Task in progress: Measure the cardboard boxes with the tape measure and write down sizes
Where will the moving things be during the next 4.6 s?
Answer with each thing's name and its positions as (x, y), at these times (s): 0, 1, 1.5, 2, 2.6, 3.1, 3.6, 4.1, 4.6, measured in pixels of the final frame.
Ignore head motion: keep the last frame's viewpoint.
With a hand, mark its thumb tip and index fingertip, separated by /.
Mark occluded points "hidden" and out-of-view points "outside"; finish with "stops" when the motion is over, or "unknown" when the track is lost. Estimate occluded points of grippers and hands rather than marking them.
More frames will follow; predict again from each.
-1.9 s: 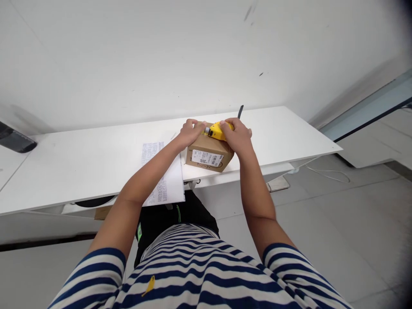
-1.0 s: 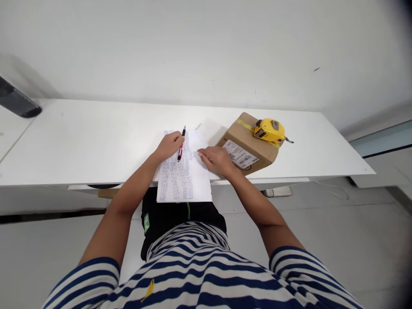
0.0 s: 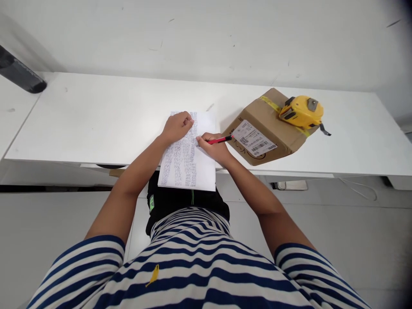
cardboard box: (267, 129) (267, 129) (267, 129) (267, 129) (267, 129) (267, 129) (267, 129) (274, 135) (293, 132)
yellow tape measure: (303, 112) (303, 112) (303, 112) (303, 112) (303, 112) (303, 112) (294, 106) (319, 118) (330, 124)
red and black pen: (217, 141) (213, 142) (216, 142) (216, 143) (219, 141) (273, 160) stops
left hand: (191, 122)/(190, 125) (190, 122)/(189, 126) (190, 122)/(189, 126) (190, 121)/(189, 125) (189, 120)/(188, 125) (182, 114)/(181, 121) (268, 127)/(267, 92) (280, 137)/(269, 99) (283, 137)/(305, 113)
right hand: (194, 137)/(205, 147) (195, 138)/(207, 147) (197, 138)/(210, 146) (197, 137)/(211, 145) (198, 137)/(212, 145) (208, 135)/(199, 125) (305, 96)/(290, 109) (318, 118)/(323, 105) (341, 123)/(327, 112)

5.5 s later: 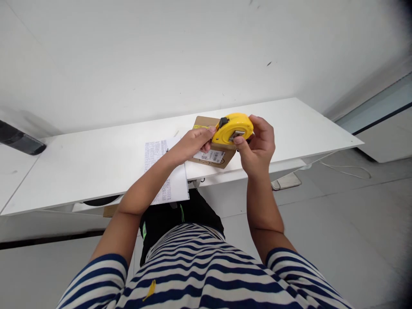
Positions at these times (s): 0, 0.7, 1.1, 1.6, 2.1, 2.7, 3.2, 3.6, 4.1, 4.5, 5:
cardboard box: (213, 144) (213, 144) (213, 144) (213, 144) (213, 144) (213, 144) (213, 144) (213, 144) (213, 144) (212, 134) (210, 140)
yellow tape measure: (233, 130) (257, 122) (260, 128) (255, 129) (255, 129) (213, 151) (211, 147) (210, 149) (225, 150) (240, 155) (265, 153)
left hand: (219, 123)/(211, 145) (179, 120)/(174, 127) (196, 121)/(187, 129) (200, 121)/(192, 135) (197, 123)/(189, 134) (217, 100)/(210, 109) (218, 113)/(211, 119) (220, 113)/(211, 122) (235, 117)/(224, 128) (227, 140)/(217, 123) (203, 163)/(188, 135)
right hand: (234, 140)/(243, 113) (257, 128)/(265, 109) (260, 137)/(270, 118) (255, 138)/(265, 120) (255, 137)/(263, 119) (208, 156)/(212, 148) (203, 149)/(207, 140) (201, 150)/(216, 138) (208, 157)/(234, 149) (225, 158)/(256, 150) (265, 149)/(276, 153)

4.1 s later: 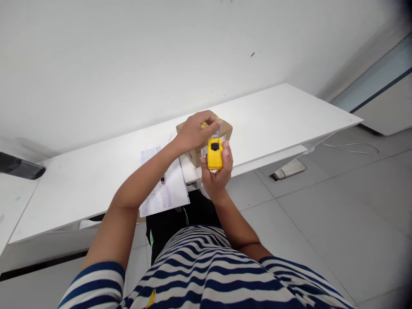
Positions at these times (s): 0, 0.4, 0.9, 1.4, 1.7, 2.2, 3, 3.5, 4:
yellow tape measure: (215, 154) (231, 155) (257, 149) (246, 155) (232, 163) (266, 121) (248, 117) (233, 145) hidden
left hand: (221, 119)/(212, 130) (218, 141)/(206, 124) (198, 167)/(179, 141) (199, 158)/(204, 157) (220, 162)/(212, 165) (185, 118)/(177, 131) (196, 122)/(188, 134) (190, 131)/(179, 143) unknown
right hand: (201, 162)/(223, 151) (217, 160)/(247, 148) (256, 146)/(269, 147) (248, 164)/(262, 146) (224, 184)/(234, 153) (268, 122)/(292, 105) (249, 117)/(258, 108) (228, 160)/(242, 129) (139, 161)/(135, 136)

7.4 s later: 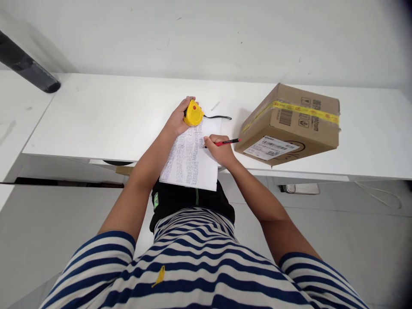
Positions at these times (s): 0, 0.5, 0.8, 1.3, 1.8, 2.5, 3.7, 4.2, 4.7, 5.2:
yellow tape measure: (194, 114) (194, 115) (194, 115) (192, 114) (192, 114) (192, 114) (362, 246) outside (386, 107) (391, 111)
red and black pen: (223, 142) (223, 142) (225, 143) (209, 143) (197, 131) stops
left hand: (190, 95)/(194, 100) (189, 93)/(195, 100) (189, 92)/(194, 100) (190, 93)/(192, 101) (190, 94)/(192, 102) (191, 93)/(192, 102) (374, 210)/(322, 196) (307, 74)/(285, 88) (274, 80)/(260, 94) (288, 89)/(261, 96)
right hand: (200, 136)/(211, 149) (201, 136)/(209, 149) (204, 133)/(203, 145) (201, 137)/(199, 128) stops

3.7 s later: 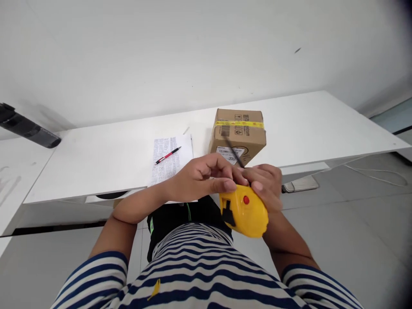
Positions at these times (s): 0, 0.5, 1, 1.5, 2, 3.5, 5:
yellow tape measure: (245, 210) (336, 131) (289, 115) (291, 117) (290, 117) (283, 149) (283, 174)
left hand: (238, 185)/(229, 185) (223, 108)/(214, 117) (216, 110)/(211, 120) (224, 115)/(210, 122) (231, 117)/(210, 127) (247, 77)/(234, 92) (302, 138)/(279, 142)

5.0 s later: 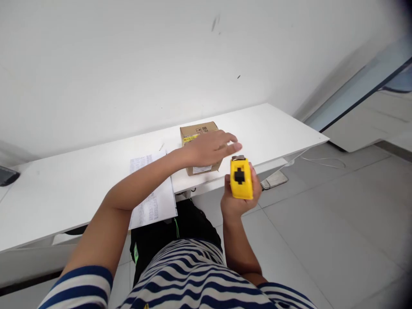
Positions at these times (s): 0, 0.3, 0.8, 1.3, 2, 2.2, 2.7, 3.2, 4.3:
cardboard box: (200, 144) (189, 145) (209, 155) stops
yellow tape measure: (241, 179) (269, 179) (229, 160) (266, 153) (255, 147) (253, 145) (219, 129) (190, 208) (144, 152)
left hand: (243, 148)/(233, 152) (202, 158)/(193, 130) (191, 169)/(183, 156) (198, 127)/(187, 136) (198, 139)/(196, 148) (195, 140)/(190, 149) (178, 151)/(174, 161) (164, 202)/(162, 220) (141, 148)/(144, 150)
right hand: (225, 176)/(246, 169) (249, 181)/(267, 174) (255, 150)/(231, 153) (290, 144)/(269, 148) (272, 131)/(263, 148) (268, 128)/(260, 144) (228, 106)/(228, 122) (199, 210)/(189, 195) (160, 173)/(158, 170)

